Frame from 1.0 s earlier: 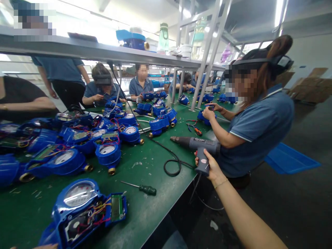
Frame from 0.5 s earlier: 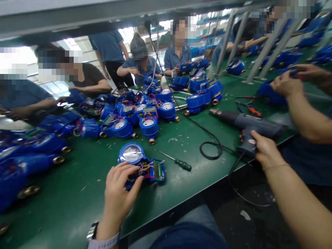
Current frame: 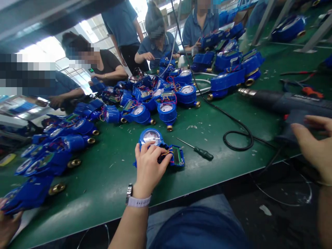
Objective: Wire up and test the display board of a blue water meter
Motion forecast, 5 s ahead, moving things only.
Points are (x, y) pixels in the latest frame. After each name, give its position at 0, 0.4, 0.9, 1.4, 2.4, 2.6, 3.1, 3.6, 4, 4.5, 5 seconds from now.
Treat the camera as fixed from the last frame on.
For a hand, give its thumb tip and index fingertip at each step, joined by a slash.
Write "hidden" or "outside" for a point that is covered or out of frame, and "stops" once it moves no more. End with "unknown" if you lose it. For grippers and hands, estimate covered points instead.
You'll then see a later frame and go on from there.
dark heat gun: (296, 109) (270, 105) stops
blue water meter: (151, 146) (151, 145) (152, 148) (151, 150) (150, 154) stops
wired LCD display board: (177, 156) (176, 157) (175, 171) (174, 179) (169, 182) (168, 182) (168, 185) (166, 188) stops
left hand: (168, 153)/(167, 154) (161, 156)/(165, 158) (154, 163)/(156, 165) (154, 167)/(156, 169) (157, 168)/(158, 170) (151, 170)/(154, 173) (151, 174)/(153, 177) (150, 175)/(153, 177) (151, 174)/(154, 175) (157, 174)/(158, 175) (151, 175)/(156, 176)
right hand: (286, 128)/(287, 116) (176, 159)/(171, 151) (168, 164)/(166, 167) (163, 167)/(165, 171) (160, 166)/(160, 171) (161, 167)/(156, 168) (161, 172)/(157, 175) (157, 173)/(157, 177) (158, 169)/(156, 177) (162, 170)/(156, 168) (163, 177)/(154, 171)

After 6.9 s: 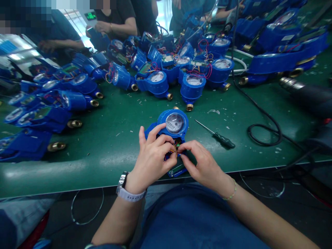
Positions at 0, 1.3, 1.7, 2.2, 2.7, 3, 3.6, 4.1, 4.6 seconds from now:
wired LCD display board: (177, 167) (181, 167) (183, 166) (182, 165) (182, 166) (182, 167) (185, 165) (188, 161) (188, 161)
left hand: (174, 151)/(175, 155) (167, 148)/(175, 146) (175, 151)/(176, 153) (173, 150)/(175, 154) (172, 153)/(173, 155) (174, 150)/(174, 151) (177, 148)/(179, 149) (181, 149)/(180, 147) (183, 141)/(182, 146)
right hand: (183, 155)/(179, 154) (186, 153)/(186, 153) (186, 154)/(184, 153) (183, 155)/(180, 157) (183, 156)/(183, 157) (182, 154)/(180, 158) (186, 151)/(184, 157) (189, 141)/(189, 147) (189, 142)/(187, 145)

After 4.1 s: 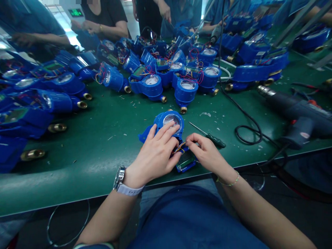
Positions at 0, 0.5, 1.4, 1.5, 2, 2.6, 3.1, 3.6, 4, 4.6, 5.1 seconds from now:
left hand: (179, 150)/(177, 148) (181, 142)/(180, 147) (177, 140)/(180, 140) (179, 143)/(181, 140) (176, 143)/(178, 143) (174, 142)/(176, 144) (175, 142)/(177, 144) (175, 143)/(177, 146) (175, 143)/(177, 146) (175, 143)/(176, 146) (178, 149)/(179, 149)
right hand: (186, 142)/(186, 148) (186, 143)/(184, 146) (182, 144)/(182, 150) (181, 143)/(182, 151) (183, 147)/(181, 150) (182, 149)/(180, 151) (180, 146)/(179, 150) (181, 147)/(178, 151) (180, 147)/(178, 151) (185, 150)/(180, 152) (184, 149)/(180, 154)

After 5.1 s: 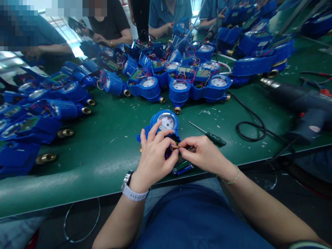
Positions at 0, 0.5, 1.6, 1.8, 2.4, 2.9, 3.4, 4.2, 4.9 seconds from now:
left hand: (175, 149)/(175, 149) (173, 150)/(175, 149) (174, 142)/(174, 149) (173, 142)/(174, 149) (173, 142)/(174, 147) (173, 146)/(174, 148) (171, 144)/(172, 149) (170, 140)/(171, 147) (169, 140)/(171, 146)
right hand: (180, 149)/(176, 154) (179, 150)/(178, 154) (182, 150)/(181, 154) (180, 147)/(183, 153) (180, 151)/(179, 153) (178, 151)/(177, 152) (176, 147)/(177, 149) (173, 143)/(175, 148) (174, 144)/(175, 148)

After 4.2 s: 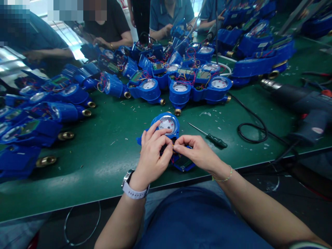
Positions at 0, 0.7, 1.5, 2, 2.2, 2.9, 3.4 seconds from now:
right hand: (174, 147)/(175, 152) (174, 147)/(176, 152) (176, 148)/(177, 153) (181, 149)/(180, 152) (179, 148)/(179, 152) (178, 149)/(176, 152) (176, 149)/(175, 153)

